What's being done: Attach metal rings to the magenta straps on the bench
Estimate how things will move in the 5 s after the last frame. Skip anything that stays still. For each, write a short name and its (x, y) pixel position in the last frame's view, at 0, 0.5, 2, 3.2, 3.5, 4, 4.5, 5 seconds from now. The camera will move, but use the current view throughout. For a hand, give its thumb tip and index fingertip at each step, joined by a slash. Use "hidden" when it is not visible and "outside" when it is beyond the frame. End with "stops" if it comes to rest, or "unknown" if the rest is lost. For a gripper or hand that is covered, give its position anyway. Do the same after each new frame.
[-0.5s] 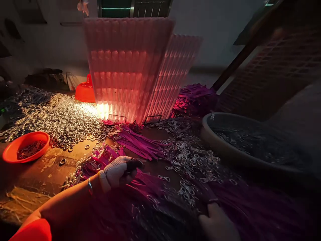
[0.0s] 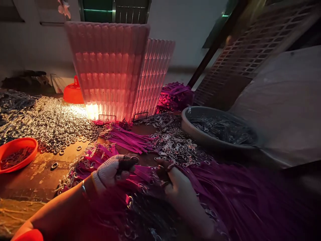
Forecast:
magenta strap: hidden hidden (138, 155) (127, 159) (134, 162) hidden hidden hidden
left hand: (132, 163)/(135, 163) (140, 164)/(139, 166) (151, 144)/(143, 151) (105, 143)/(106, 142) (122, 145)/(123, 154) (142, 159)/(145, 158) (137, 159)/(138, 162) (141, 164)/(140, 168)
right hand: (162, 174)/(156, 162) (148, 174)/(142, 168) (158, 161)/(151, 159) (159, 184)/(157, 182) (187, 184)/(181, 183) (182, 187)/(177, 191) (190, 186)/(180, 180) (188, 167)/(183, 162)

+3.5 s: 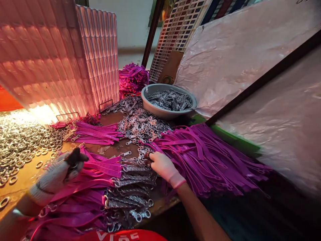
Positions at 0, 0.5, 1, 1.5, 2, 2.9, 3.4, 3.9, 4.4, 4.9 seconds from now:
magenta strap: hidden hidden hidden hidden hidden hidden hidden hidden (99, 138) (95, 162)
metal ring: hidden (102, 160) (101, 163) (103, 168) (109, 167) (114, 169) (117, 168) (124, 143) (124, 145) (112, 151)
left hand: (81, 152)/(87, 160) (105, 159)/(109, 156) (99, 162)/(102, 163) (103, 166)/(105, 170) (108, 169)/(110, 171) (113, 173)/(113, 179) (113, 181)/(111, 179) (116, 142)/(116, 140) (115, 138)/(114, 138) (106, 150)/(104, 157)
right hand: (153, 161)/(149, 161) (151, 165)/(148, 169) (155, 162)/(148, 159) (148, 148)/(144, 145) (144, 155)/(141, 154) (130, 172)/(116, 167) (126, 177)/(120, 177) (133, 152)/(125, 149) (132, 152)/(121, 144) (120, 157)/(115, 158)

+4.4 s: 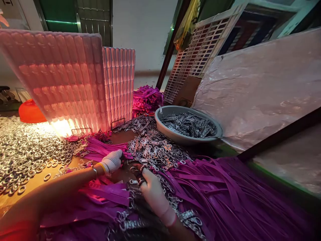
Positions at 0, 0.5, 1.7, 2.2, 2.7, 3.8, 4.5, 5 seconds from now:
magenta strap: (108, 157) (101, 187) (103, 196) (103, 203) (99, 196) hidden hidden hidden
metal ring: (133, 170) (120, 176) (116, 184) (115, 195) (136, 213) hidden hidden hidden
left hand: (125, 159)/(123, 160) (114, 175)/(111, 183) (111, 194)/(111, 197) (110, 198)/(112, 204) (71, 180)/(74, 175) (114, 204)/(121, 195) (109, 207)/(114, 181) (116, 194)/(120, 189)
right hand: (142, 181)/(131, 168) (129, 185)/(123, 185) (129, 194)/(122, 192) (125, 201)/(123, 200) (147, 227)/(141, 221) (118, 206)/(109, 184) (117, 219)/(102, 200) (120, 210)/(121, 211)

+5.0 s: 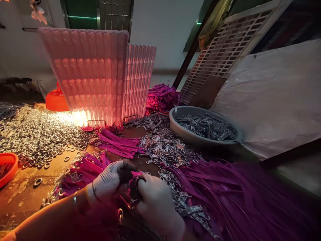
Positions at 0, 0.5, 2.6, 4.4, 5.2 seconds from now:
magenta strap: hidden (120, 149) (115, 178) hidden hidden
left hand: (134, 174)/(136, 172) (133, 150)/(131, 147) unknown
right hand: (135, 189)/(136, 191) (159, 174)/(153, 173) (194, 215)/(180, 201) (149, 190)/(144, 187) (148, 174)/(139, 170)

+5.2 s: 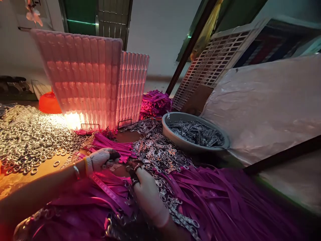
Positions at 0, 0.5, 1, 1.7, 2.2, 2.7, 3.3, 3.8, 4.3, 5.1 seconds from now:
magenta strap: (104, 165) (99, 188) (97, 194) (99, 200) (99, 179) hidden hidden hidden hidden hidden
magenta strap: hidden hidden hidden hidden hidden hidden hidden hidden (113, 152) (107, 180)
metal ring: hidden hidden hidden hidden hidden (113, 182) (115, 188) (119, 182) (135, 182) (124, 176)
left hand: (120, 156)/(119, 160) (116, 179)/(113, 186) (109, 182)/(105, 193) (103, 199)/(105, 203) (78, 166)/(81, 163) (113, 168)/(121, 174) (119, 190)/(115, 189) (119, 179)/(122, 174) (140, 146)/(138, 147) (122, 178)/(116, 184)
right hand: (139, 180)/(130, 175) (128, 186)/(124, 190) (126, 192)/(120, 191) (121, 198)/(118, 198) (135, 214)/(133, 211) (181, 217)/(173, 212) (130, 200)/(117, 184) (127, 195)/(123, 198) (139, 194)/(131, 191) (134, 188)/(128, 188)

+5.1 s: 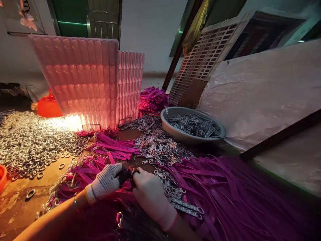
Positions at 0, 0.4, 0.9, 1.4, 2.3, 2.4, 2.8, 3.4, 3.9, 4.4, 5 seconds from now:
magenta strap: hidden hidden hidden hidden hidden hidden hidden hidden hidden (119, 147) (116, 172)
metal ring: (130, 171) (124, 173) (126, 186) hidden hidden hidden hidden hidden hidden hidden hidden
metal ring: hidden hidden hidden hidden (118, 189) (117, 182) (127, 181) (133, 182) (146, 158) (149, 163) (132, 166)
left hand: (130, 173)/(124, 180) (121, 176)/(121, 182) (109, 177)/(110, 177) (95, 160)/(100, 155) (123, 188)/(126, 166) (123, 191)/(125, 162) (125, 179)/(126, 167) (136, 185)/(138, 174) (140, 153)/(141, 154) (134, 144)/(132, 146) (129, 167)/(129, 172)
right hand: (141, 182)/(136, 183) (133, 183)/(130, 180) (136, 191)/(134, 190) (189, 204)/(180, 201) (139, 190)/(129, 187) (130, 190)/(118, 181) (137, 188)/(124, 176) (138, 193)/(135, 192) (151, 170)/(145, 169) (157, 172)/(147, 163) (139, 174)/(134, 172)

